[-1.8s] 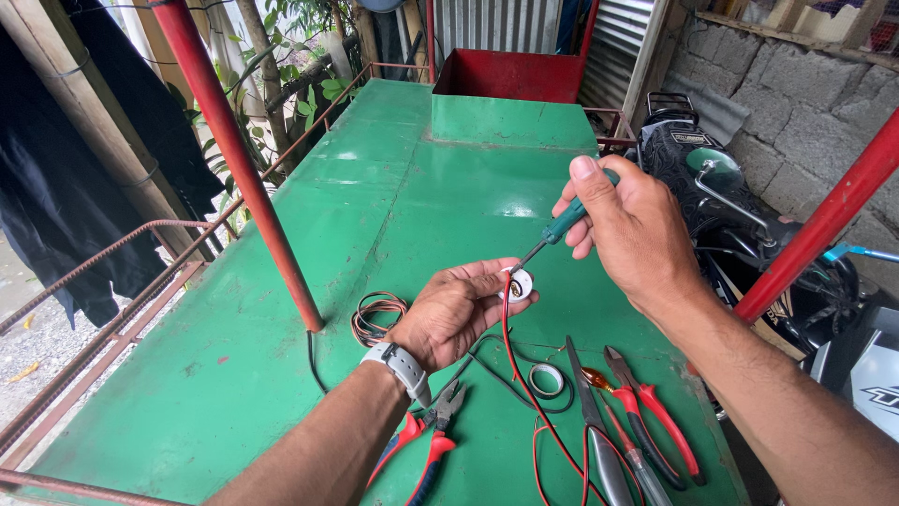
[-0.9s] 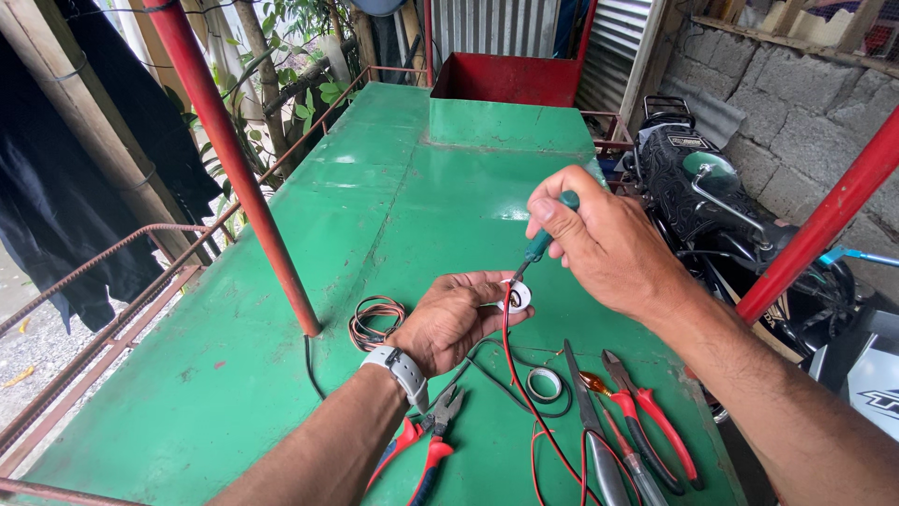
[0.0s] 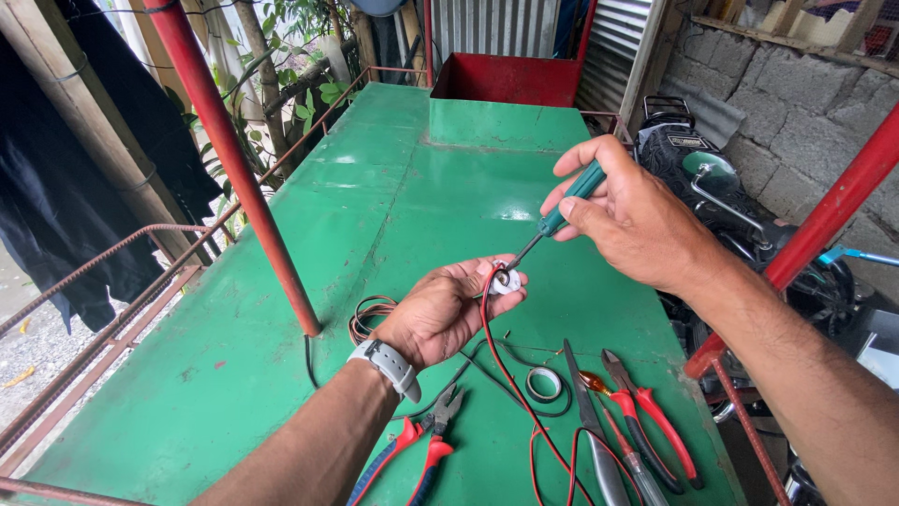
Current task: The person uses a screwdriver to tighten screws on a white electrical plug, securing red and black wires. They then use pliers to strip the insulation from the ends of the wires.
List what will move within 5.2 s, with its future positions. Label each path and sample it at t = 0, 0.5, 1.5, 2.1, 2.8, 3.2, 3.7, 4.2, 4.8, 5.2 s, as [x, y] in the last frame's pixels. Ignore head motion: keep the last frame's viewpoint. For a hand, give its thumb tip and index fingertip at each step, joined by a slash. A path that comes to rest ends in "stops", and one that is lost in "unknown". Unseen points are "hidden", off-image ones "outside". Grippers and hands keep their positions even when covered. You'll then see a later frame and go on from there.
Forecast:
green-handled screwdriver: [555, 221] [560, 222] [554, 236] [556, 236] [549, 237] stops
white electrical plug: [504, 281] [502, 275] [485, 271] [487, 269] [483, 266] stops
red and black wire: [524, 402] [520, 395] [509, 391] [510, 390] [506, 384] stops
left hand: [487, 261]/[512, 261] [487, 252]/[510, 254] [471, 249]/[493, 253] [473, 246]/[496, 253] [468, 242]/[491, 251] [470, 242]/[493, 250] [468, 248]/[489, 256] [470, 242]/[493, 251] stops
right hand: [567, 205]/[564, 174] [567, 205]/[582, 190] [566, 238]/[566, 222] [554, 233]/[566, 227] [559, 244]/[562, 225] [552, 237]/[565, 228] [557, 250]/[566, 226] [554, 242]/[567, 235] stops

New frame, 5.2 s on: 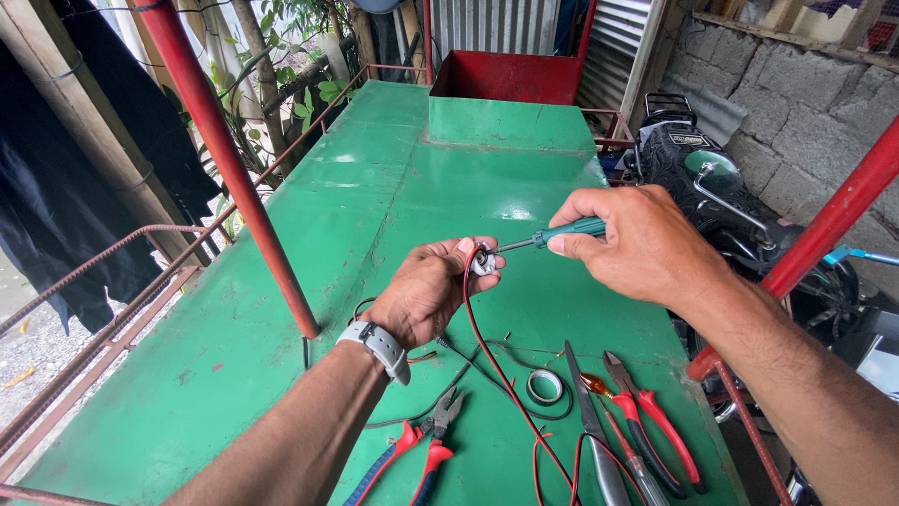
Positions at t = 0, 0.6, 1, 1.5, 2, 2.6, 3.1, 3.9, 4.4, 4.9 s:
right hand: [553, 242]/[562, 231] [549, 240]/[561, 233] [555, 240]/[565, 233] [556, 236]/[569, 241] [556, 236]/[568, 247] [562, 240]/[569, 236] [544, 246]/[558, 236] [543, 247]/[540, 227] [538, 238]/[548, 227] [540, 236]/[557, 236]

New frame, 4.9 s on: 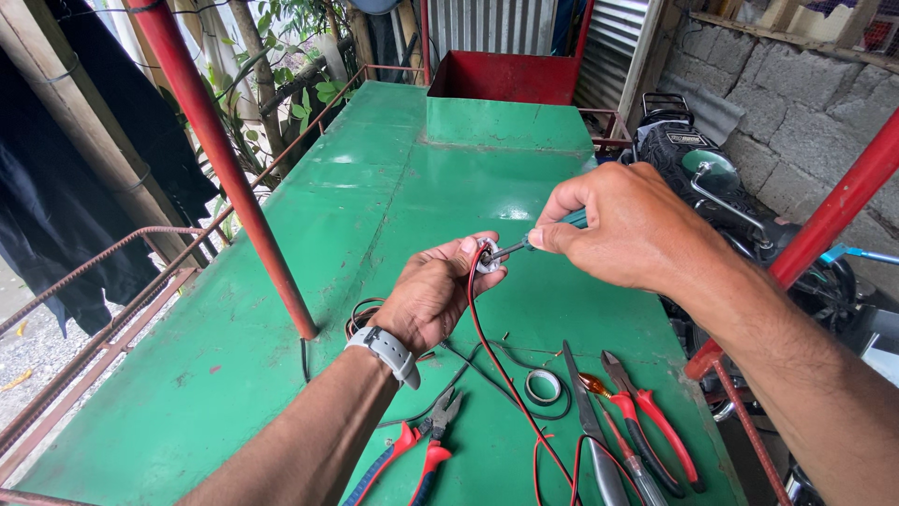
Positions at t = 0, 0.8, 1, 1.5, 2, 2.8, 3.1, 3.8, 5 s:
green-handled screwdriver: [535, 238] [539, 231] [537, 232] [536, 233] [547, 260] [556, 229] [566, 225] [566, 224] [551, 234]
white electrical plug: [487, 257] [488, 250] [488, 250] [486, 250] [482, 254] [511, 258] [517, 259] [525, 263] [519, 255]
red and black wire: [507, 379] [506, 374] [506, 374] [507, 374] [518, 376] [562, 360] [587, 360] [582, 362] [578, 358]
left hand: [471, 240]/[494, 239] [471, 233]/[492, 231] [472, 234]/[491, 231] [472, 233]/[492, 227] [475, 238]/[483, 227] [504, 240]/[514, 234] [500, 239]/[519, 239] [508, 242]/[530, 244] [503, 240]/[523, 237]
right hand: [537, 237]/[555, 237] [535, 240]/[549, 225] [535, 240]/[551, 225] [534, 236]/[554, 227] [558, 267]/[563, 252] [532, 257]/[530, 249] [544, 252]/[539, 254] [539, 246]/[538, 252] [532, 253]/[530, 257]

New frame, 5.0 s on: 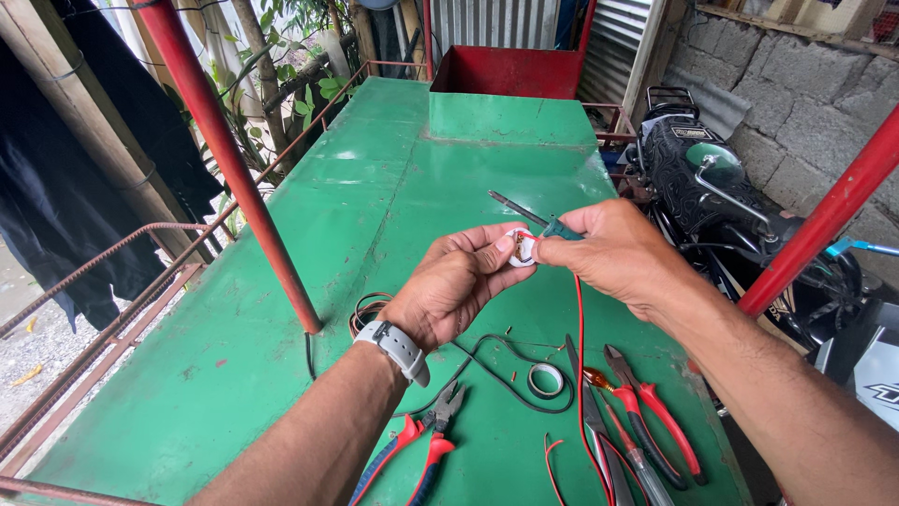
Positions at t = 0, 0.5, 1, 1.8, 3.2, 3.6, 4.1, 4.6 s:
green-handled screwdriver: [553, 228] [557, 225] [564, 218] [562, 220] [555, 244] [562, 237] [558, 243] [559, 246]
white electrical plug: [521, 249] [522, 245] [531, 252] [530, 257] [481, 247] [481, 248] stops
red and black wire: [580, 351] [577, 350] [586, 352] [585, 357] [550, 369] stops
left hand: [505, 234]/[526, 231] [507, 230]/[527, 229] [517, 231]/[537, 233] [514, 236]/[534, 238] [470, 220]/[480, 244] [468, 221]/[480, 242] [474, 222]/[486, 244] [475, 225]/[485, 247]
right hand: [534, 247]/[532, 251] [535, 244]/[535, 249] [544, 235]/[539, 239] [544, 239]/[541, 249] [544, 251]/[545, 239] [556, 248]/[555, 230] [542, 251]/[546, 237] [549, 264]/[543, 226]

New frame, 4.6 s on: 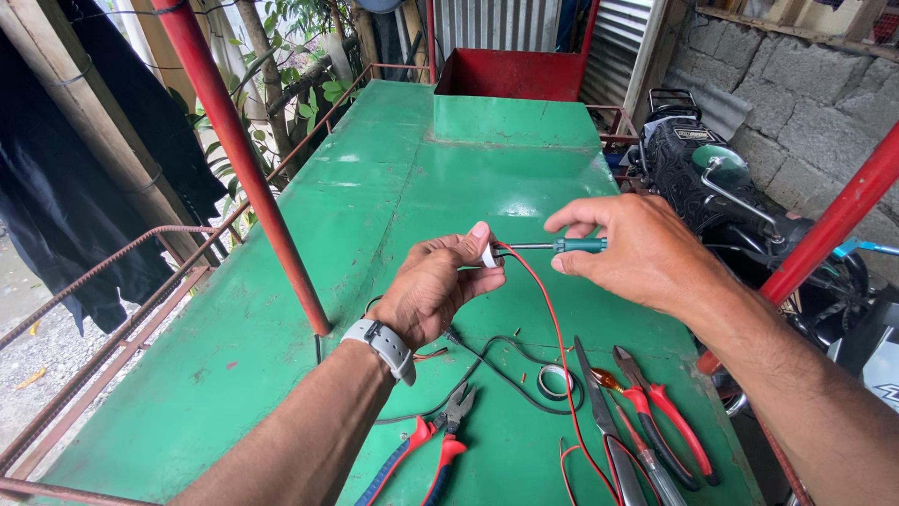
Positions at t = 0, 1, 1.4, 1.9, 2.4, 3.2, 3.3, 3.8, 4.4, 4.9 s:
green-handled screwdriver: [566, 246] [564, 241] [564, 242] [562, 241] [561, 239] [562, 237] [561, 237] [562, 233] [564, 239] [559, 266]
red and black wire: [565, 368] [562, 369] [561, 369] [563, 364] [559, 364] [561, 364] [561, 364] [562, 363] [558, 367] [536, 377]
left hand: [481, 226]/[491, 248] [484, 225]/[492, 247] [485, 226]/[493, 246] [492, 228]/[504, 234] [478, 225]/[495, 232] [485, 228]/[499, 237] [484, 226]/[500, 233] [488, 221]/[499, 230] [492, 224]/[500, 233] [484, 248]/[484, 229]
right hand: [556, 264]/[550, 227] [558, 257]/[565, 233] [559, 256]/[566, 242] [554, 242]/[575, 244] [551, 255]/[562, 234] [548, 253]/[562, 231] [550, 252]/[558, 231] [545, 246]/[560, 231] [545, 250]/[563, 237] [547, 276]/[554, 261]

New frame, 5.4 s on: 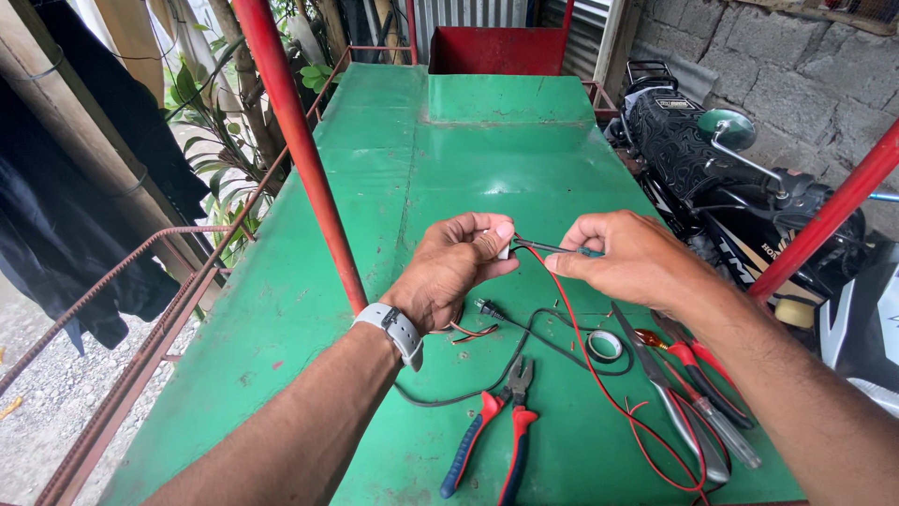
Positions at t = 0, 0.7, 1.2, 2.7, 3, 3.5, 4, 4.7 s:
green-handled screwdriver: [580, 253] [582, 258] [608, 261] [586, 342] [598, 353] [628, 338] [622, 317] [622, 317]
white electrical plug: [504, 246] [513, 258] [442, 249] [453, 415] [453, 415] [453, 415] [453, 415] hidden
red and black wire: [584, 354] [614, 360] [615, 328] [563, 364] [555, 364] [555, 378] [555, 378] [593, 377]
left hand: [507, 226]/[512, 225] [514, 231]/[517, 240] [443, 231]/[445, 225] [488, 331]/[482, 326] [480, 334]/[474, 329] [475, 329]/[471, 324] [454, 320]/[443, 325] [557, 362]/[562, 340]
right hand: [546, 263]/[568, 264] [551, 279]/[553, 275] [581, 280]/[579, 284] [558, 330]/[547, 347] [576, 348]/[569, 336] [611, 345]/[613, 324] [605, 398]/[611, 395] [608, 344]/[602, 338]

